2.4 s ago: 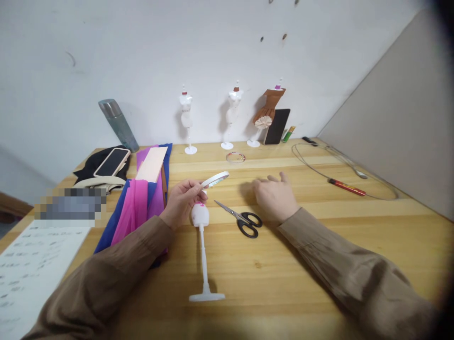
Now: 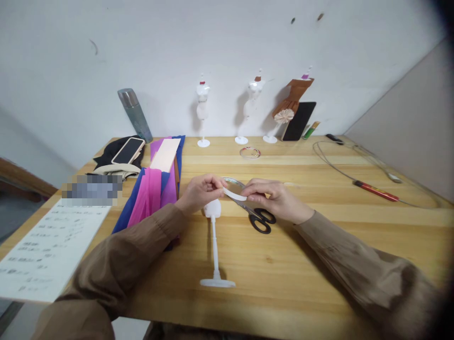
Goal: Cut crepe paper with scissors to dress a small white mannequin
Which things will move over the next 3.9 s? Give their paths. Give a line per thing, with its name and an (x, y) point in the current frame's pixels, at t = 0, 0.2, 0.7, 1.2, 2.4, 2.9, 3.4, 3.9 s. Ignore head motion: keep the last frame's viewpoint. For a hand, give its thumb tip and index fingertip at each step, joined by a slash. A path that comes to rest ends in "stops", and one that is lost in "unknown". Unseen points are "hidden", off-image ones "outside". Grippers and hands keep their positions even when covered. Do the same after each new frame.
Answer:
white tape roll: (233, 190) (234, 190) (242, 180) (245, 182) (243, 180) stops
small white mannequin with pink waistband: (214, 225) (214, 225) (213, 228) (202, 219) (213, 237) (206, 235) (210, 227) (224, 228)
tape strip with purple paper scrap: hidden hidden (211, 185) (239, 170) (245, 183) (257, 178) hidden hidden
left hand: (226, 194)/(220, 192) (225, 193)/(219, 189) (223, 197)/(210, 189) (233, 193)/(235, 183) (242, 202)/(243, 184) (233, 199)/(240, 197) (223, 180)/(229, 185) (222, 181)/(227, 181)
right hand: (246, 195)/(241, 200) (246, 197)/(242, 201) (252, 189)/(243, 191) (253, 185)/(243, 179) (247, 182)/(249, 188) (253, 175)/(268, 184) (265, 162)/(271, 176) (269, 176)/(270, 180)

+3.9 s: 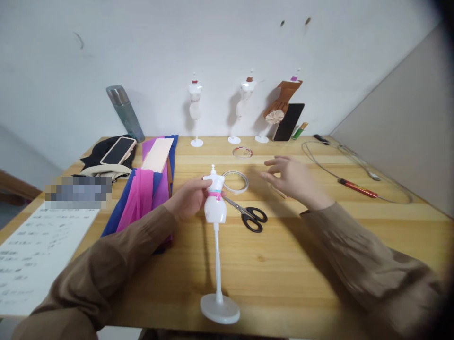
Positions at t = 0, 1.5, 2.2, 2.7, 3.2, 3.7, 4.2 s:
white tape roll: (235, 181) (257, 150) (243, 156) (235, 161) (237, 154) (235, 170) (236, 173)
small white mannequin with pink waistband: (216, 230) hidden (202, 243) (213, 236) (210, 241) (204, 229) (209, 230)
left hand: (215, 182)/(220, 182) (220, 163)/(215, 149) (222, 173)/(224, 153) (224, 175)/(224, 177) (220, 175)/(218, 180) (211, 167)/(208, 171) (211, 164)/(209, 171)
right hand: (261, 176)/(262, 180) (276, 156)/(274, 164) (258, 153)/(253, 160) (244, 162)/(243, 167) (242, 161)/(238, 163) (236, 178)/(231, 180) (240, 178)/(241, 181)

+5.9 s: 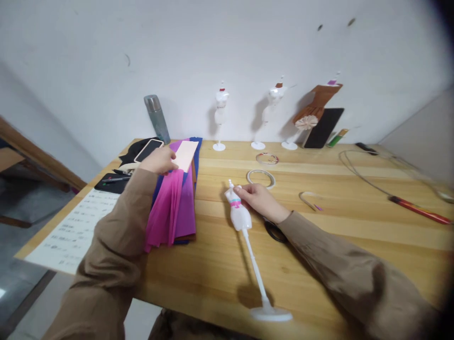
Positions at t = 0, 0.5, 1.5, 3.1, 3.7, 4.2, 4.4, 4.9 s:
small white mannequin with pink waistband: (246, 238) (260, 238) stops
bright pink crepe paper: (165, 208) (182, 209) (227, 211) (230, 198) (232, 188) (229, 188) (228, 190) (235, 189)
right hand: (231, 188)/(239, 203) (232, 196)/(231, 188) (226, 201)/(223, 177) (227, 194)/(223, 182) (245, 180)/(244, 171) (246, 175)/(247, 165) (232, 190)/(228, 171) (244, 178)/(245, 172)

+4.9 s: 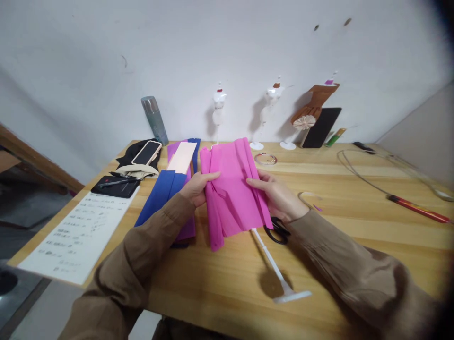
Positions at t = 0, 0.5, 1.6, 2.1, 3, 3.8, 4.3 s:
bright pink crepe paper: (234, 191) (238, 189) (251, 192) (251, 180) (233, 197) (238, 196) (241, 199)
left hand: (222, 174)/(226, 168) (223, 172)/(226, 165) (218, 168)/(223, 169) (216, 178)/(218, 173) (221, 172)/(233, 173) (228, 176)/(231, 171) (232, 173)/(235, 165)
right hand: (243, 179)/(244, 173) (248, 176)/(248, 172) (261, 168)/(257, 159) (276, 158)/(275, 148) (249, 171)/(247, 167) (244, 180)/(243, 166) (240, 186)/(234, 168)

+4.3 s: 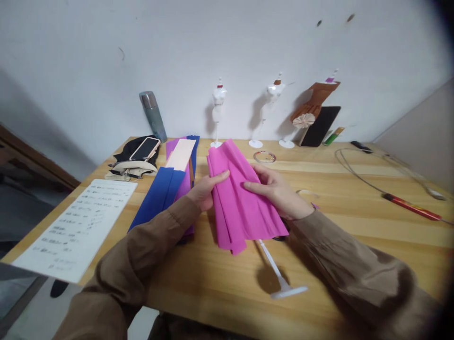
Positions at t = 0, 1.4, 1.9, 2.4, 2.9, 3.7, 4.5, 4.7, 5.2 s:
bright pink crepe paper: (240, 196) (240, 196) (239, 194) (239, 194) (238, 194) (239, 194) (232, 192) (220, 194) (178, 179)
short blue crepe paper sheet: (160, 195) hidden (132, 192) (167, 206) (145, 221) (161, 175) (148, 221) (147, 219) (125, 156)
pale peach crepe paper: (181, 154) hidden (166, 164) (175, 155) (173, 161) (172, 154) (188, 148) stops
purple crepe paper: (185, 184) (185, 184) (185, 184) (187, 211) (168, 207) (155, 193) (135, 217) stops
right hand: (240, 184)/(234, 165) (233, 192)/(232, 186) (233, 191)/(232, 183) (233, 191)/(232, 184) (233, 190)/(232, 184) (233, 191)/(232, 183) (226, 188)/(224, 183) (213, 190)/(212, 182) (180, 182)/(179, 169)

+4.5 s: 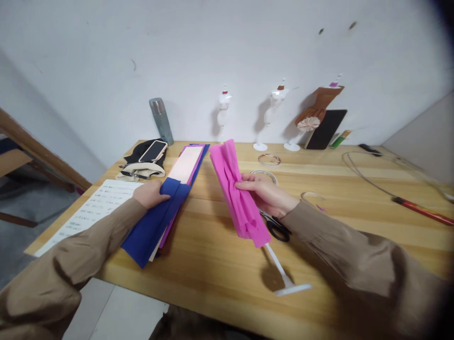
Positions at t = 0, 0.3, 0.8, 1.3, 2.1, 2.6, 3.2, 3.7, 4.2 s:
bright pink crepe paper: (238, 192) (226, 194) (185, 180) (171, 177) stops
short blue crepe paper sheet: (155, 220) (155, 218) (137, 157) (229, 201) (248, 213) (253, 203) (245, 202) (243, 191) (242, 187)
left hand: (170, 195)/(161, 191) (165, 193)/(160, 188) (129, 140)/(139, 129) (220, 174)/(230, 167) (253, 176)/(254, 174) (235, 182)/(243, 173) (242, 176)/(244, 170) (225, 167)/(231, 164) (217, 163)/(224, 160)
right hand: (232, 188)/(229, 182) (219, 190)/(218, 182) (188, 181)/(187, 170) (242, 178)/(239, 182) (244, 182)/(244, 184) (257, 174)/(258, 175) (255, 173)/(262, 180) (258, 172)/(261, 179) (259, 175)/(262, 176)

